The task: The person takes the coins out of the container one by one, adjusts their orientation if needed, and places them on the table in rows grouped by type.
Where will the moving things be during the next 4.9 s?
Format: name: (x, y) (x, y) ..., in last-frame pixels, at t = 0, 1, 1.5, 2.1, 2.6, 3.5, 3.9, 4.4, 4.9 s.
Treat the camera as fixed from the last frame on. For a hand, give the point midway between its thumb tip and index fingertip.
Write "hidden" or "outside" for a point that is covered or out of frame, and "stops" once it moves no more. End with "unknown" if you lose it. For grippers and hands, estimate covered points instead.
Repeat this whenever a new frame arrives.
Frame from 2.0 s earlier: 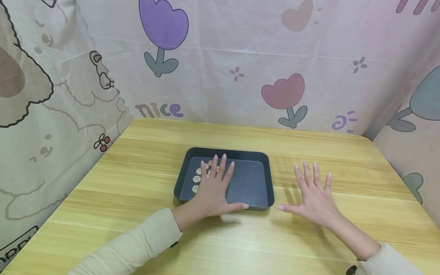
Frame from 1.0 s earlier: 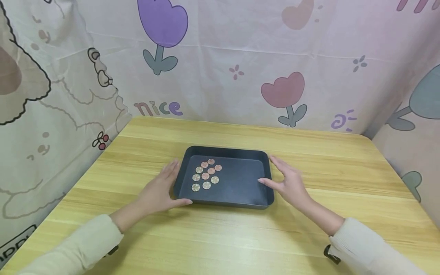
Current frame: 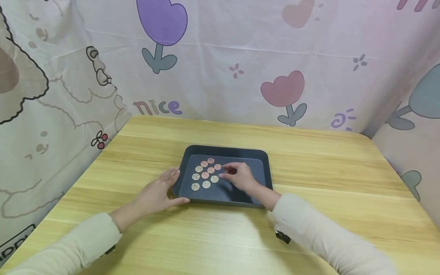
silver coin: (214, 179) (215, 179) (222, 180) (254, 164) (280, 166) (279, 172) stops
right hand: (216, 173) (210, 181) (220, 180) (255, 165) (281, 168) (279, 167) (252, 156) (221, 156) (213, 164)

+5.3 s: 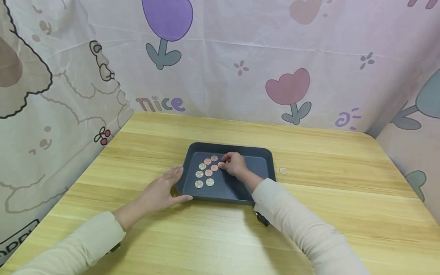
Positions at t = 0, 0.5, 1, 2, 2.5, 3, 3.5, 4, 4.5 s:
copper coin: (221, 165) (225, 167) (236, 166) (284, 174) (287, 185) stops
right hand: (216, 164) (220, 170) (235, 166) (283, 177) (289, 187) (287, 184) (257, 159) (217, 167) (204, 180)

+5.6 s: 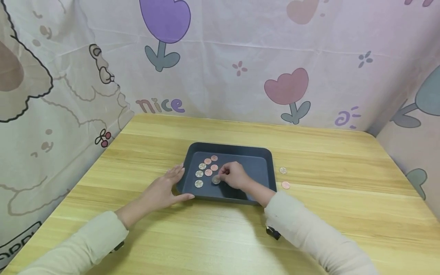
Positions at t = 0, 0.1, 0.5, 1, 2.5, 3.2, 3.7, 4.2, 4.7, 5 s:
silver coin: (216, 180) (219, 177) (236, 168) (266, 163) (297, 172) stops
right hand: (214, 179) (217, 176) (234, 168) (266, 164) (294, 164) (248, 161) (215, 170) (193, 182) (193, 186) (196, 187)

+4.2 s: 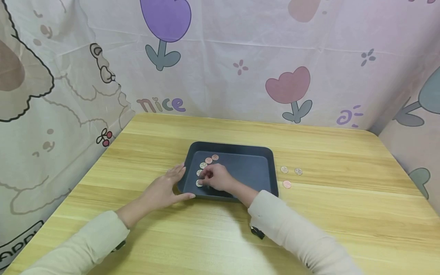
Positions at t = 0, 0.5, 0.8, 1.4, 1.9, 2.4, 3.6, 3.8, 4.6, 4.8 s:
silver coin: (199, 183) (200, 184) (202, 184) (214, 182) (238, 172) (267, 168) (314, 174) stops
right hand: (194, 182) (194, 185) (197, 186) (211, 181) (236, 173) (267, 169) (314, 176) (315, 177) (287, 156) (273, 156)

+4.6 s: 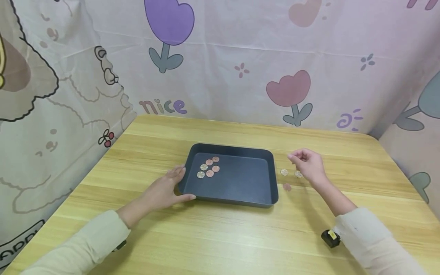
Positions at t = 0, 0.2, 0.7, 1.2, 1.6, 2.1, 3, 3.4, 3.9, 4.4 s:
copper coin: (216, 169) (216, 169) (216, 169) (216, 169) (215, 168) (216, 169) (226, 178) (236, 176) (265, 174) (292, 180)
right hand: (287, 158) (273, 158) (236, 159) (216, 160) (210, 166) (211, 170) (224, 177) (235, 176) (264, 175) (292, 181)

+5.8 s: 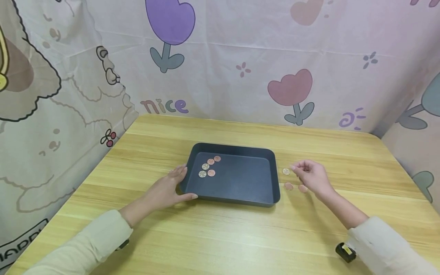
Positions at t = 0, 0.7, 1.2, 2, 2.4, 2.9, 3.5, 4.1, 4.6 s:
copper coin: (211, 173) (211, 173) (211, 173) (211, 173) (215, 173) (227, 172) (252, 169) (281, 170) (304, 176)
right hand: (290, 170) (240, 159) (215, 161) (207, 174) (210, 174) (225, 172) (252, 169) (282, 171) (304, 178)

